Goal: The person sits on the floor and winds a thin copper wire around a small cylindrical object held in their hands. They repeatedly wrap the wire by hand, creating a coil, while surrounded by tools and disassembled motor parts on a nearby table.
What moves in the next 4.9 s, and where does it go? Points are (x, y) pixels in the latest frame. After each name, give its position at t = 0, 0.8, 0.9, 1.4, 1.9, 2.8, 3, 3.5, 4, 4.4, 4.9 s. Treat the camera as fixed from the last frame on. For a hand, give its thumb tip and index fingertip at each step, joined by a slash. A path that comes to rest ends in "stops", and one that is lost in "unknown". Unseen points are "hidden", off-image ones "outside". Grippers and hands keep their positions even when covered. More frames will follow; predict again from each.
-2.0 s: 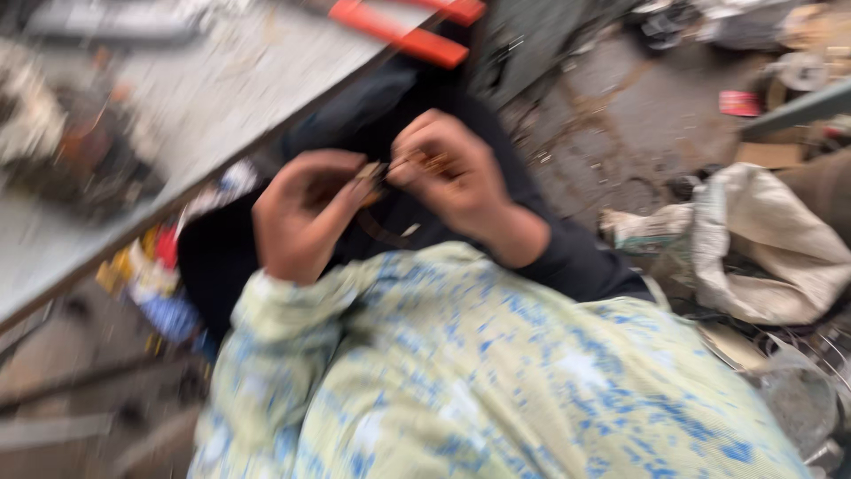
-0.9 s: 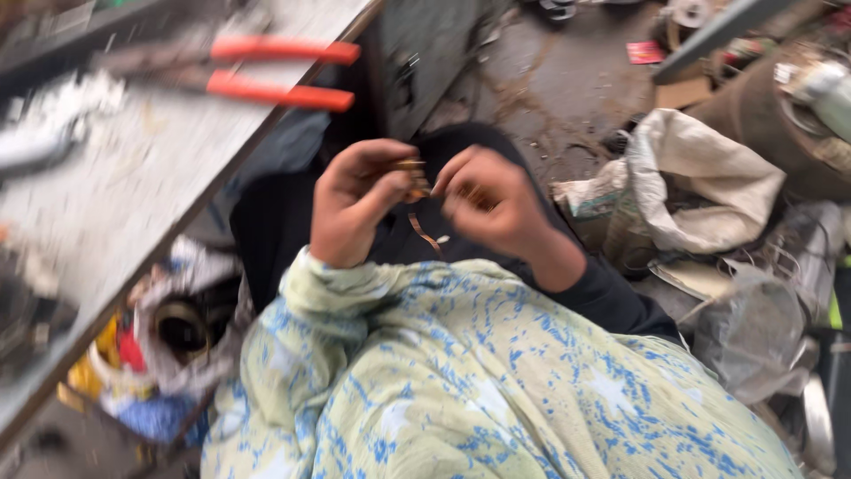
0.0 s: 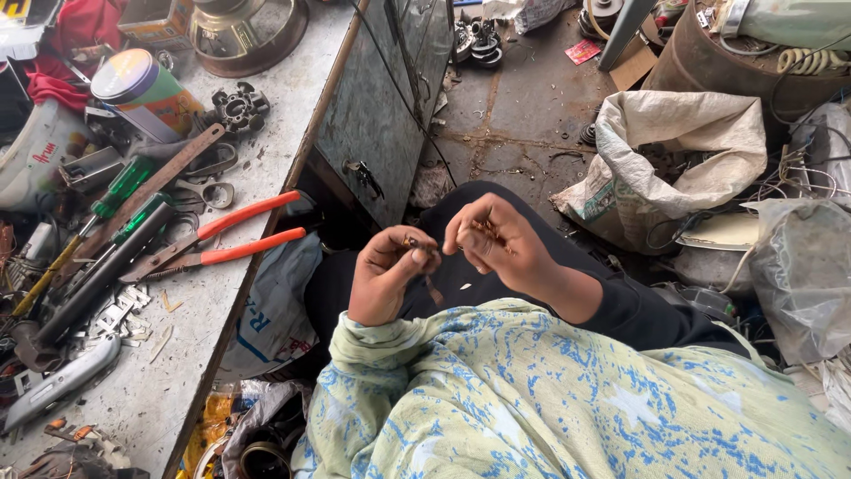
small metal coil bobbin: (420, 249) (412, 250) (420, 251) (412, 259) (397, 256) (399, 239) (404, 241) (412, 249) (396, 250) (396, 251) (412, 254)
bundle of copper wire: (484, 233) (458, 252) (463, 250) (453, 256) (453, 260) (456, 240) (459, 239) (463, 231) (479, 224) (460, 233) (448, 248)
left hand: (421, 253)/(424, 246) (410, 256)/(402, 239) (413, 259)/(406, 244) (403, 264)/(402, 251) (385, 257)/(384, 244) (386, 242)/(391, 227) (391, 244)/(399, 227) (398, 250)/(408, 234) (385, 253)/(398, 228) (389, 253)/(396, 224) (401, 260)/(410, 239)
right hand: (468, 236)/(464, 231) (432, 261)/(424, 245) (434, 257)/(428, 243) (430, 260)/(421, 251) (425, 265)/(421, 259) (431, 246)/(433, 243) (438, 244)/(438, 241) (448, 232)/(444, 234) (480, 192)/(478, 208) (439, 219)/(429, 218) (435, 260)/(417, 253)

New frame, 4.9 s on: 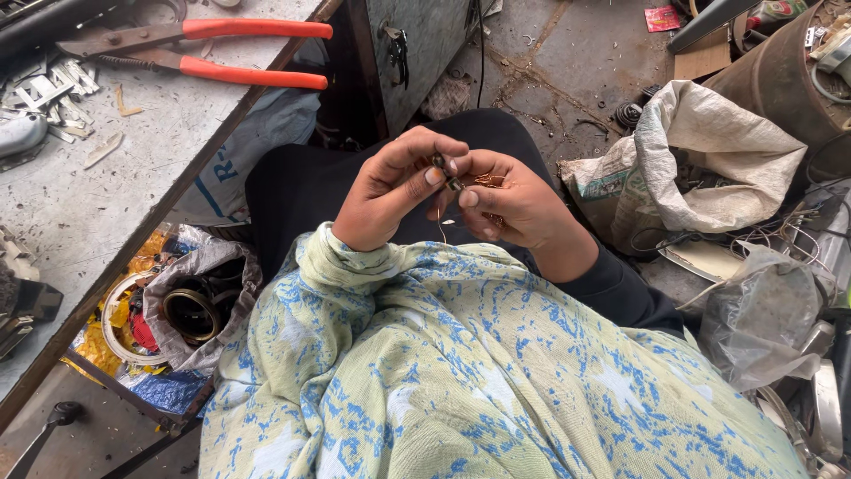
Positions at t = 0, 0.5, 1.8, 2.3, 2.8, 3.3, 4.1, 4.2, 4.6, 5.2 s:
small metal coil bobbin: (447, 173) (446, 176) (421, 156) (421, 167) (398, 137) (410, 144) (389, 149) (390, 153) (395, 154) (423, 141)
bundle of copper wire: (487, 182) (486, 183) (491, 187) (526, 155) (506, 176) (508, 173) (477, 164) (474, 155) (462, 163) (485, 141)
left hand: (435, 174)/(455, 153) (431, 167)/(449, 157) (407, 146)/(436, 125) (413, 149)/(434, 129) (392, 146)/(395, 122) (411, 155)/(417, 113) (380, 153)/(385, 130) (380, 158)/(385, 130) (383, 157)/(386, 141) (416, 166)/(412, 138)
right hand: (468, 189)/(448, 174) (463, 192)/(448, 167) (455, 169)/(448, 156) (502, 122)/(485, 107) (457, 178)/(468, 163) (511, 112)/(504, 109) (435, 164)/(440, 154) (439, 159)/(443, 148) (424, 167)/(421, 147) (442, 139)/(445, 123)

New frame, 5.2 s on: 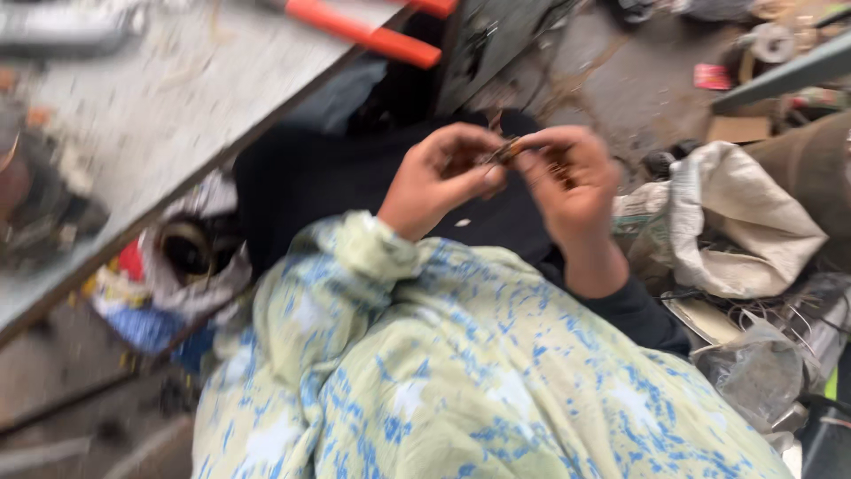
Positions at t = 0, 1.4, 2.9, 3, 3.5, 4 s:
small metal coil bobbin: (503, 153) (479, 155) (491, 203) (502, 209) (455, 205) (270, 187)
bundle of copper wire: (562, 172) (554, 193) (574, 203) (574, 203) (473, 215) (292, 199)
left hand: (490, 175)/(492, 147) (477, 169)/(490, 137) (479, 208)/(501, 186) (493, 221)/(518, 175) (456, 208)/(462, 184) (279, 215)/(283, 190)
right hand: (522, 156)/(530, 143) (520, 184)/(513, 149) (582, 163)/(574, 187) (591, 167)/(573, 192) (495, 243)/(470, 150) (598, 273)/(608, 236)

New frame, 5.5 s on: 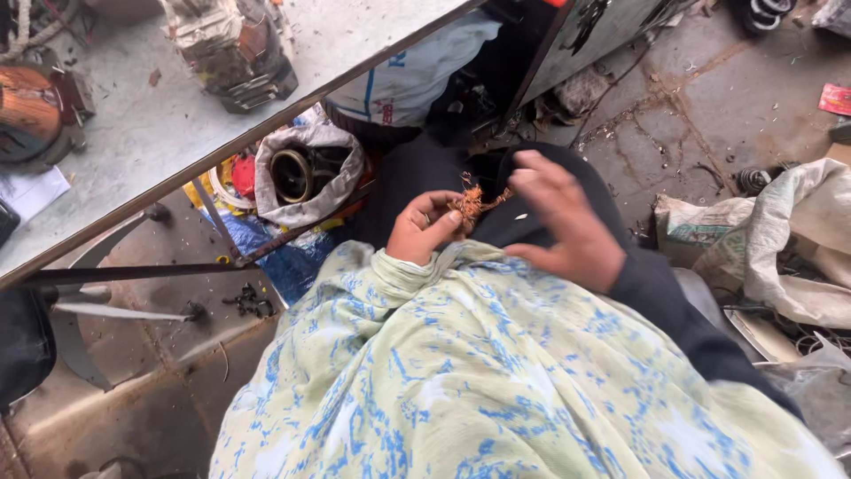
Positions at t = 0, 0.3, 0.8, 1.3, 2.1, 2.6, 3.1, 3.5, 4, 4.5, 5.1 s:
small metal coil bobbin: (465, 193) (477, 218) (481, 220) (480, 232) (506, 303) (519, 319) (519, 297) (525, 303) (470, 290) (484, 302) (509, 307)
bundle of copper wire: (471, 206) (496, 227) (520, 276) (523, 290) (549, 305) (569, 313) (569, 319) (566, 325) (550, 314) (535, 304) (550, 305)
left hand: (451, 214)/(455, 199) (472, 224)/(479, 209) (477, 219)/(482, 199) (474, 234)/(484, 211) (492, 305)/(512, 285) (507, 320)/(532, 307) (513, 301)/(531, 283) (508, 304)/(534, 290) (467, 291)/(479, 272) (474, 302)/(487, 283) (502, 319)/(518, 293)
right hand: (514, 255)/(521, 183) (504, 248)/(492, 198) (511, 262)/(521, 256) (507, 276)/(503, 268) (514, 314)/(513, 271) (541, 297)/(542, 291) (546, 306)/(545, 266) (546, 303)/(542, 296) (508, 339)/(494, 309) (496, 317)/(493, 277) (537, 297)/(556, 269)

